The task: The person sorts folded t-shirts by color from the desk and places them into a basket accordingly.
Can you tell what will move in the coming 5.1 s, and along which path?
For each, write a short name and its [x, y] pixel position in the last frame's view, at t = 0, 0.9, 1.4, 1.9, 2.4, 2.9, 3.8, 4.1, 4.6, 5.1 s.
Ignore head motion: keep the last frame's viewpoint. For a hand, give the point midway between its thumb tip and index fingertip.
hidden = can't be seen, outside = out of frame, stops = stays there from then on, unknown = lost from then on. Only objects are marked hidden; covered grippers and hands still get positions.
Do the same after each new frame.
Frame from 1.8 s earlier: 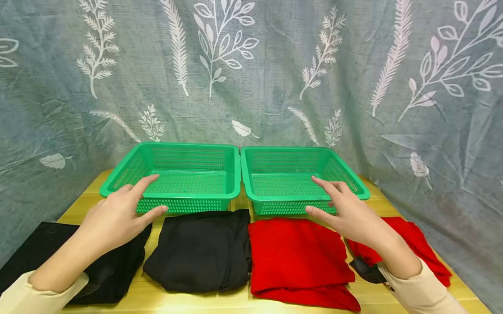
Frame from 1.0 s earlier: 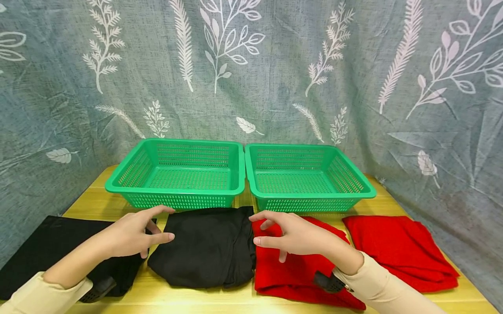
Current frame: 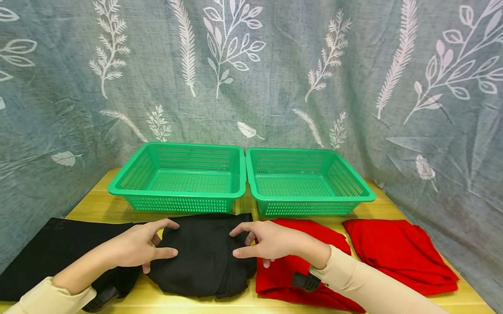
plain black folded t-shirt: [204, 256] [202, 259] [202, 260] [202, 262] [205, 254] [203, 239] [199, 210] [197, 200] [196, 187] [193, 177]
left hand: [187, 236] [192, 245] [194, 248] [195, 249] [194, 240] [190, 223] [183, 197] [182, 188] [181, 177] [179, 169]
right hand: [239, 244] [230, 249] [228, 250] [226, 251] [231, 240] [233, 225] [230, 198] [227, 189] [225, 178] [221, 168]

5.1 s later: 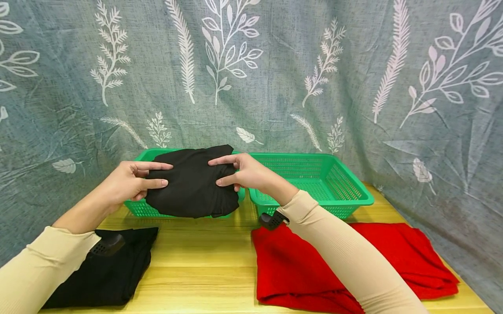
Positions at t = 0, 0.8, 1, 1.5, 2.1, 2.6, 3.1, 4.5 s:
plain black folded t-shirt: [193, 182] [190, 171] [190, 169] [191, 166] [191, 174] [191, 175] [198, 184] [198, 184]
left hand: [179, 174] [178, 165] [178, 164] [176, 164] [178, 170] [177, 171] [171, 172] [161, 176]
right hand: [220, 173] [216, 163] [215, 162] [214, 161] [216, 168] [216, 169] [224, 167] [215, 175]

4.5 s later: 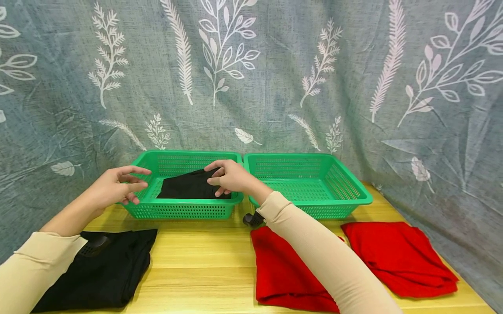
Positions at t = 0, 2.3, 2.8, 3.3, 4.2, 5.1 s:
black folded t-shirt with lettering: [79, 269] [79, 269] [77, 269] [93, 270] [153, 265] [162, 264]
right hand: [214, 175] [151, 255] [151, 258] [165, 258] [215, 251] [213, 242]

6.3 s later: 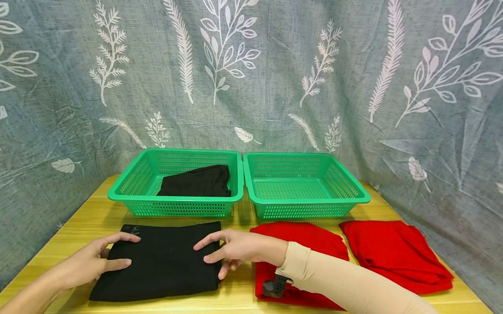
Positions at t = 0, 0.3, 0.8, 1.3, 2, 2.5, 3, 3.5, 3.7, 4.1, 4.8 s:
black folded t-shirt with lettering: [163, 262] [163, 262] [164, 262] [167, 256] [167, 242] [170, 228] [178, 206] [185, 193] [186, 187] [187, 180] [185, 173]
left hand: [147, 247] [148, 248] [149, 248] [150, 243] [146, 229] [147, 216] [155, 198] [161, 184] [163, 181] [165, 173] [166, 166]
right hand: [207, 252] [207, 253] [209, 253] [214, 247] [218, 232] [222, 218] [228, 201] [232, 189] [232, 185] [230, 178] [226, 172]

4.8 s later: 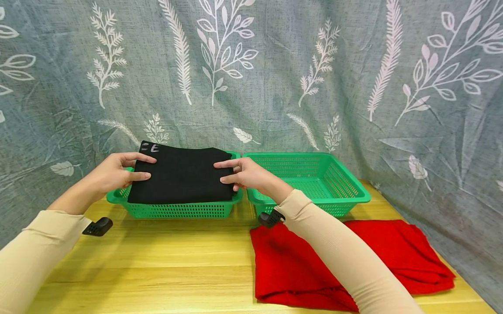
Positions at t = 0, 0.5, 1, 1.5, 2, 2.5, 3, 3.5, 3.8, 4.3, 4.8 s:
black folded t-shirt with lettering: [183, 174] [183, 172] [183, 170] [182, 175] [189, 185] stops
left hand: [164, 168] [164, 165] [165, 164] [160, 168] [165, 169] [180, 174] [199, 182] [220, 198] [233, 213] [254, 240] [267, 260]
right hand: [224, 173] [223, 170] [222, 169] [222, 173] [229, 173] [240, 177] [256, 183] [271, 195] [284, 204] [308, 229] [319, 257]

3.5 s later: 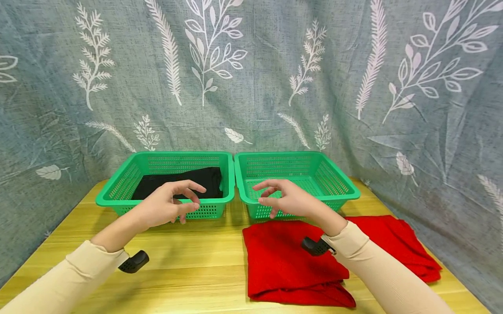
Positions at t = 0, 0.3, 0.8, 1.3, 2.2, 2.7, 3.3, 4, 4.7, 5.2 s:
red folded t-shirt: [293, 262] [293, 262] [293, 262] [292, 261] [269, 266] stops
left hand: [210, 198] [224, 212] [245, 239] [258, 258] [236, 262] [234, 253] [241, 258] [246, 263] [250, 267] [250, 265]
right hand: [261, 194] [274, 202] [298, 226] [309, 254] [291, 263] [309, 247] [304, 258] [289, 264] [287, 266] [287, 267]

